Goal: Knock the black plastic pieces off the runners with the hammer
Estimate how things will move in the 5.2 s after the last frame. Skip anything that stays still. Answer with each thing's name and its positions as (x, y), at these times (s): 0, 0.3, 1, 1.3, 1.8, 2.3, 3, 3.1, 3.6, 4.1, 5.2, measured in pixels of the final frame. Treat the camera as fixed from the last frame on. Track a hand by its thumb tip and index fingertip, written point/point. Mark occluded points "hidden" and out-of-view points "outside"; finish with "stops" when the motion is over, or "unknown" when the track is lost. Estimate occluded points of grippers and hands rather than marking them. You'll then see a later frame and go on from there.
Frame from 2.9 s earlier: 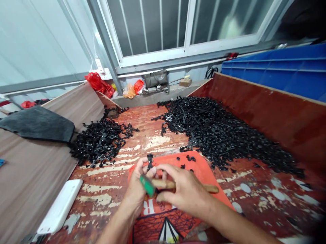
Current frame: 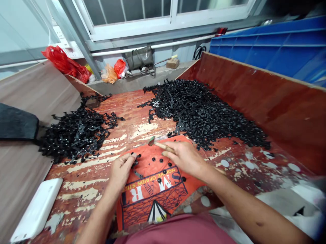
hammer with green head and wooden handle: (176, 153) (187, 162) (187, 161) (185, 161) (188, 168) (189, 167) (169, 156) (167, 155) (167, 153) (161, 174) (170, 154)
black plastic runner: (135, 165) (147, 165) (149, 166) (149, 165) (149, 166) (149, 166) (144, 167) (144, 167) (128, 169) (90, 189) (122, 167)
left hand: (136, 155)/(136, 164) (147, 155)/(146, 166) (151, 156)/(151, 166) (150, 155)/(151, 165) (149, 156)/(148, 167) (149, 156)/(150, 165) (148, 153)/(146, 167) (149, 154)/(146, 168) (132, 159)/(131, 167) (90, 180)/(92, 179) (125, 157)/(126, 163)
right hand: (164, 152)/(161, 150) (177, 156)/(167, 149) (173, 159)/(163, 145) (170, 160)/(160, 147) (168, 163)/(158, 152) (170, 160)/(161, 148) (158, 159)/(160, 158) (155, 160)/(157, 160) (160, 154)/(161, 156) (146, 178)/(147, 179) (155, 154)/(154, 155)

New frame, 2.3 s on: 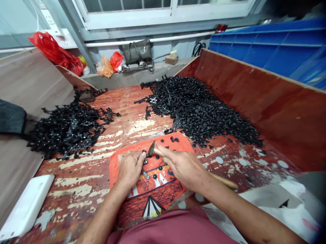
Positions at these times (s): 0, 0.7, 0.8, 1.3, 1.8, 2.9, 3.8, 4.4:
hammer with green head and wooden handle: (184, 164) (166, 152) (163, 152) (163, 150) (157, 171) (166, 150) (192, 166) (181, 162)
black plastic runner: (144, 163) (139, 163) (139, 164) (123, 166) (82, 186) (116, 164) (143, 161) (142, 160)
left hand: (145, 153)/(145, 161) (144, 150)/(141, 163) (145, 150)/(142, 165) (127, 155)/(126, 164) (83, 176)/(85, 176) (120, 153)/(120, 159) (144, 151)/(143, 162) (145, 150)/(145, 161)
right hand: (166, 157)/(157, 144) (153, 155)/(156, 154) (151, 157)/(153, 157) (157, 150)/(157, 153) (141, 175)/(143, 176) (151, 151)/(150, 152) (177, 157)/(167, 148) (164, 158)/(153, 146)

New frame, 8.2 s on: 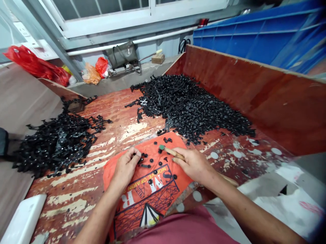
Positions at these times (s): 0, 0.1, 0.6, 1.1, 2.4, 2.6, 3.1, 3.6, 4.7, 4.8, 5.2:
black plastic runner: (141, 161) (143, 161) (144, 161) (140, 165) (146, 183) (154, 193) (173, 227) outside outside outside outside
left hand: (140, 154)/(140, 159) (141, 153)/(141, 158) (144, 154)/(143, 159) (139, 160)/(140, 157) (144, 191)/(140, 172) (148, 208)/(141, 186) outside/(148, 201) outside unknown
right hand: (175, 158)/(168, 154) (174, 158)/(168, 154) (172, 159)/(163, 152) (171, 158)/(171, 158) (161, 188)/(155, 187) (163, 199)/(158, 203) (192, 240)/outside outside (140, 160)/(138, 151) (139, 162)/(137, 153) (177, 153)/(168, 153)

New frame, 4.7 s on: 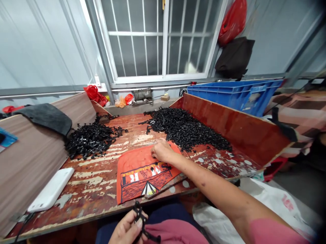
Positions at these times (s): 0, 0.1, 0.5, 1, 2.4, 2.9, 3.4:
black plastic runner: (145, 214) (145, 217) (150, 209) (139, 171) (197, 203) (171, 191) (146, 212)
right hand: (148, 150)/(147, 145) (147, 151)/(146, 147) (172, 146)/(167, 146) (175, 172)/(169, 171) (195, 211)/(190, 212) (176, 202)/(179, 213) (145, 221)/(156, 235)

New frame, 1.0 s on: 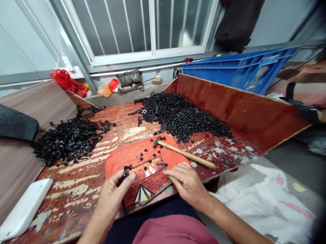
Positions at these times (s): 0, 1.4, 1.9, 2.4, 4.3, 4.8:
black plastic runner: (125, 182) (198, 205) (167, 199) (138, 229) hidden hidden
right hand: (172, 173)/(164, 173) (196, 216)/(190, 216) (174, 211)/(178, 222) (138, 241)/outside outside/(152, 243) unknown

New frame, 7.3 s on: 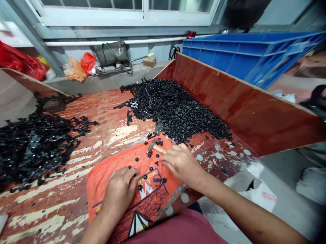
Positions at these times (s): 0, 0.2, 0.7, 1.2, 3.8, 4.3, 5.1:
black plastic runner: hidden hidden hidden hidden (154, 151) (134, 174) (130, 186)
left hand: (136, 176)/(138, 175) (128, 178)/(129, 174) (124, 172)/(126, 176) (114, 170)/(117, 173) (126, 196)/(131, 184) (133, 165)/(131, 160) (130, 176)/(134, 173)
right hand: (163, 161)/(162, 163) (156, 162)/(157, 166) (144, 163)/(146, 167) (129, 165)/(132, 169) (161, 149)/(153, 152) (147, 188)/(144, 182) (151, 208)/(141, 206)

